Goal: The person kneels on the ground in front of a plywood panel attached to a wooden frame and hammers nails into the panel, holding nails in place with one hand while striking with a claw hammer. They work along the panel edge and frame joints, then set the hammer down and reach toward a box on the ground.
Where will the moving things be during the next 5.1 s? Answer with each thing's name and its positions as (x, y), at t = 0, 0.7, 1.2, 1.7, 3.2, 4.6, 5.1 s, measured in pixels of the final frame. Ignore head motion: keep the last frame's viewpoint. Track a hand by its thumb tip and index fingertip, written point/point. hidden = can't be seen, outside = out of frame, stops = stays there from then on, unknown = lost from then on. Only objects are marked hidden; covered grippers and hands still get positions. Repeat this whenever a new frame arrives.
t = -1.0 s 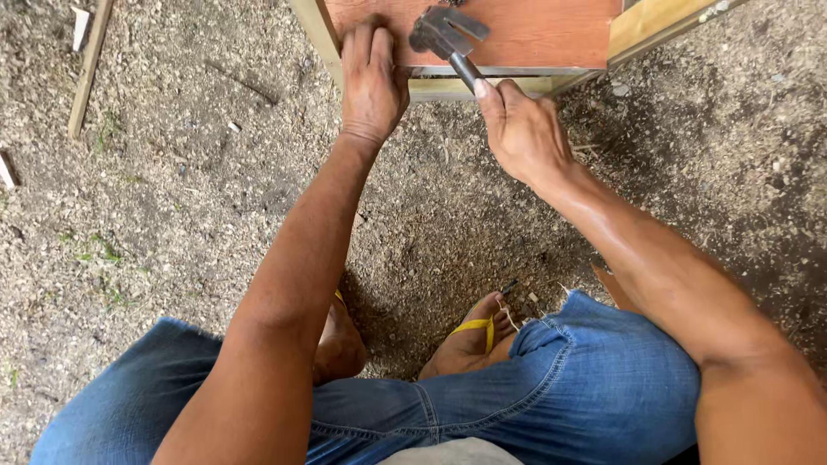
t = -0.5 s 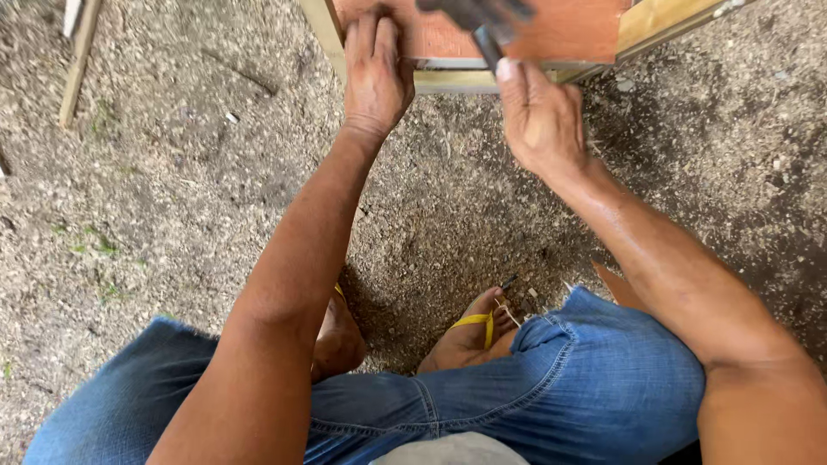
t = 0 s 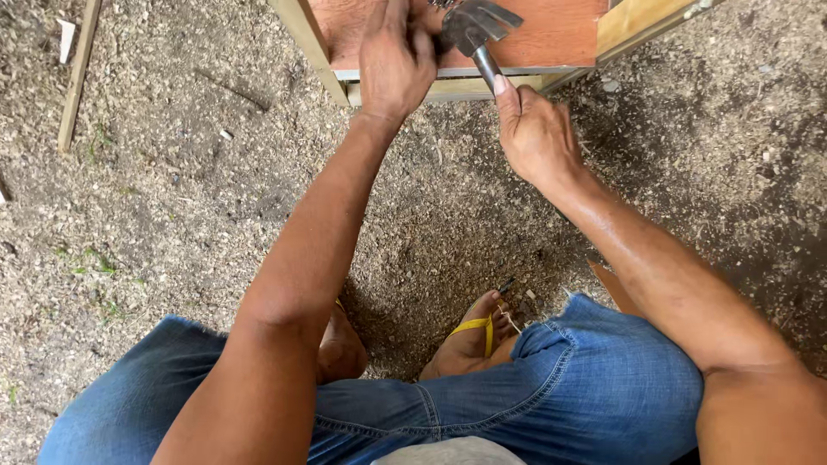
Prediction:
claw hammer with black grip: (495, 80) (508, 86) (509, 85) (593, 85) (529, 97) (540, 85) (572, 32)
left hand: (415, 33)/(411, 15) outside outside unknown
right hand: (504, 88)/(511, 124) (503, 95)/(518, 121) (511, 93)/(517, 129) (586, 83)/(576, 127) (532, 104)/(532, 130) (533, 96)/(529, 102) (557, 49)/(573, 42)

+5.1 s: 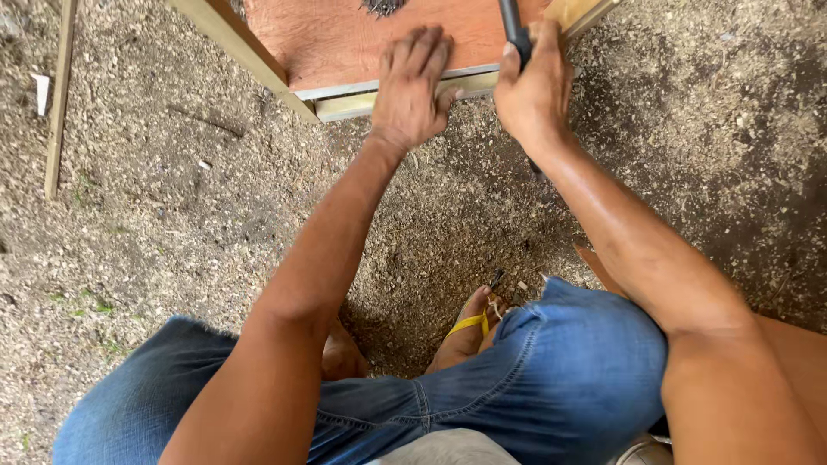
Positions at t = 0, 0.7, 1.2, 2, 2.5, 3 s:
claw hammer with black grip: (514, 28) (501, 15) outside outside outside outside
round magnet holding nails: (382, 4) (382, 4) outside outside outside outside
left hand: (465, 79)/(453, 17) outside outside outside (482, 10)/outside (505, 158)/(443, 67)
right hand: (508, 46)/(522, 37) (482, 95)/(491, 44) (490, 56)/(499, 3) (442, 24)/outside (555, 91)/(551, 76) (636, 202)/(641, 198)

